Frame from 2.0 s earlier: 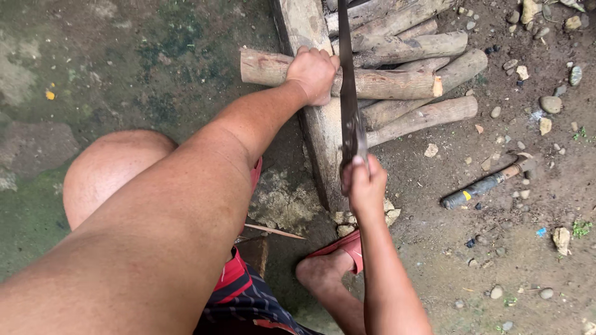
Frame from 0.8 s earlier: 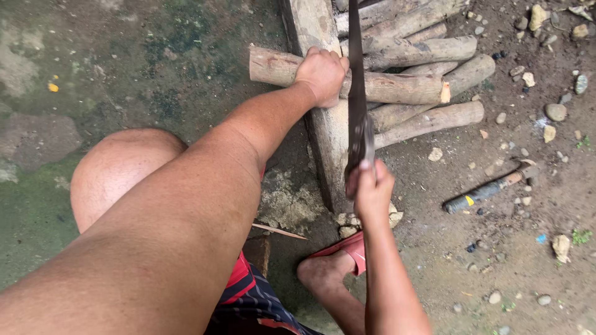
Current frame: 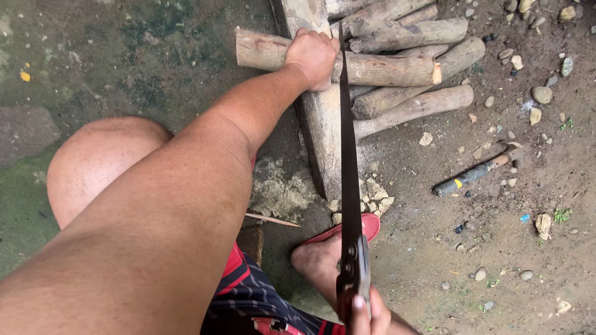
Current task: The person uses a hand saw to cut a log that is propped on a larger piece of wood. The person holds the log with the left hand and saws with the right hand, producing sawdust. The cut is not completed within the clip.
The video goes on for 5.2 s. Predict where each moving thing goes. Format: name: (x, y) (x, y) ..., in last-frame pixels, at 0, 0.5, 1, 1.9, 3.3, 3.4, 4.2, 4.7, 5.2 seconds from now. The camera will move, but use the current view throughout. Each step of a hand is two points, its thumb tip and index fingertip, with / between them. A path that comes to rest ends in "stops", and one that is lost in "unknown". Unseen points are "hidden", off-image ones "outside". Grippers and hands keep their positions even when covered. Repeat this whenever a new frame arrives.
hand saw with dark blade: (350, 181) (349, 84) (347, 128) (347, 73) (344, 77) (342, 75) (339, 191) (353, 92) (348, 95)
right hand: (361, 294)/(349, 289) (355, 150)/(350, 161) (356, 209)/(352, 220) (348, 125)/(343, 136) (348, 142)/(344, 154) (343, 147)/(336, 156) (342, 287)/(341, 281) (352, 169)/(348, 182) (345, 168)/(342, 172)

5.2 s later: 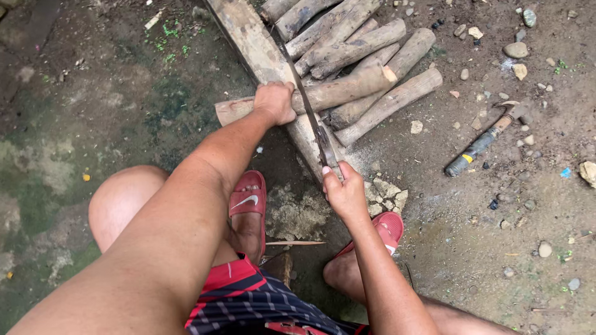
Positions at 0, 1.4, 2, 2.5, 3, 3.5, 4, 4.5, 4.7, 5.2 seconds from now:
hand saw with dark blade: (310, 114) (307, 108) (312, 107) (308, 106) (311, 141) (340, 183) (319, 163) (311, 133) stops
right hand: (328, 173)/(328, 177) (328, 170)/(332, 174) (331, 177)/(330, 178) (338, 159)/(336, 168) (339, 212)/(338, 224) (377, 275)/(372, 287) (350, 243)/(349, 249) (331, 208)/(332, 216) (332, 205)/(333, 212) (330, 202)/(331, 211)

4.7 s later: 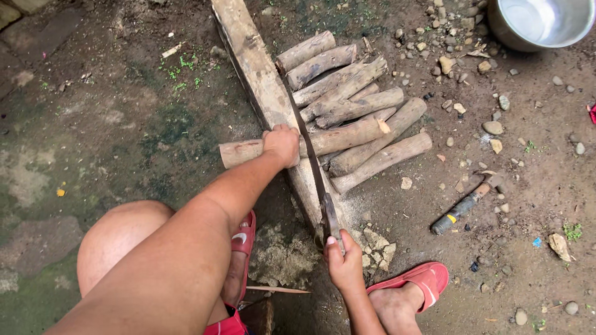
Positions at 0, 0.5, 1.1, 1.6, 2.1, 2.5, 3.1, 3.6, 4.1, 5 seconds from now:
hand saw with dark blade: (316, 169) (314, 170) (326, 202) (311, 152) (335, 238) (315, 154) (331, 223) (316, 153) stops
right hand: (329, 240)/(330, 248) (328, 237)/(328, 246) (346, 287)/(344, 296) (321, 205)/(320, 211) outside (326, 215)/(323, 223) (357, 333)/(353, 329) (329, 211)/(329, 216) (331, 208)/(344, 205) (321, 209)/(322, 213)

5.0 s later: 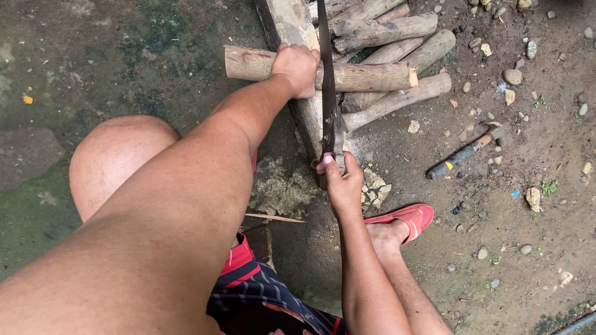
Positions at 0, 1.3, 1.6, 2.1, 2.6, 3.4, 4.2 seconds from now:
hand saw with dark blade: (329, 88) (330, 92) (330, 109) (334, 144) (329, 108) (329, 95) (344, 176)
right hand: (326, 156)/(327, 159) (340, 153)/(336, 163) (343, 181)/(340, 191) (353, 235)/(348, 240) (340, 177)/(337, 186) (341, 162)/(339, 172) (366, 284)/(357, 287)

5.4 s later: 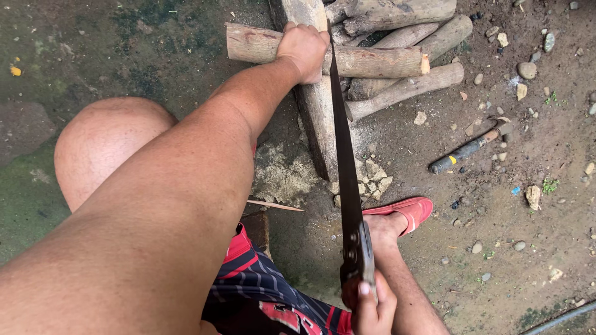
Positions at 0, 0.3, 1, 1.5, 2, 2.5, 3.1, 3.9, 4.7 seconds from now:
hand saw with dark blade: (346, 167) (338, 89) (347, 173) (339, 89) (345, 154) (339, 91) (337, 79) (331, 79) (347, 157)
left hand: (306, 69)/(306, 44) (305, 67)/(308, 44) (307, 69)/(310, 45) (307, 67)/(310, 45) (306, 65)/(307, 41) (304, 62)/(309, 38) (296, 60)/(305, 26) (296, 57)/(300, 30) (299, 59)/(303, 35)
right hand: (363, 282)/(353, 286) (350, 157)/(346, 170) (361, 284)/(352, 289) (351, 153)/(348, 164) (365, 257)/(355, 263) (357, 167)/(353, 179) (347, 151)/(344, 162) (342, 148)/(338, 158) (373, 264)/(365, 275)

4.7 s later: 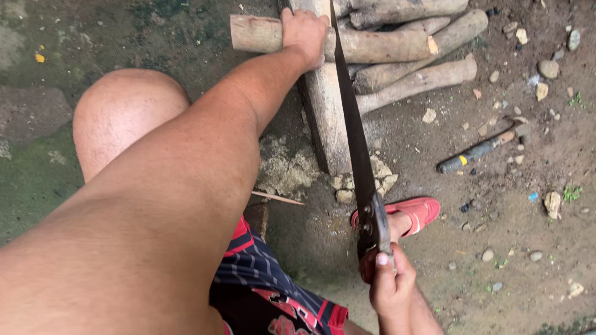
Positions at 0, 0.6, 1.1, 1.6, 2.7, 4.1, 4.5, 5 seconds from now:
hand saw with dark blade: (358, 149) (342, 103) (342, 94) (345, 145) (341, 142) (343, 137) (341, 76) (342, 73)
right hand: (383, 256)/(374, 267) (360, 186)/(356, 198) (347, 185)/(346, 196) (360, 244)/(354, 252) (353, 244)/(347, 246) (354, 235)/(349, 245) (344, 141)/(342, 151) (345, 135)/(342, 144)

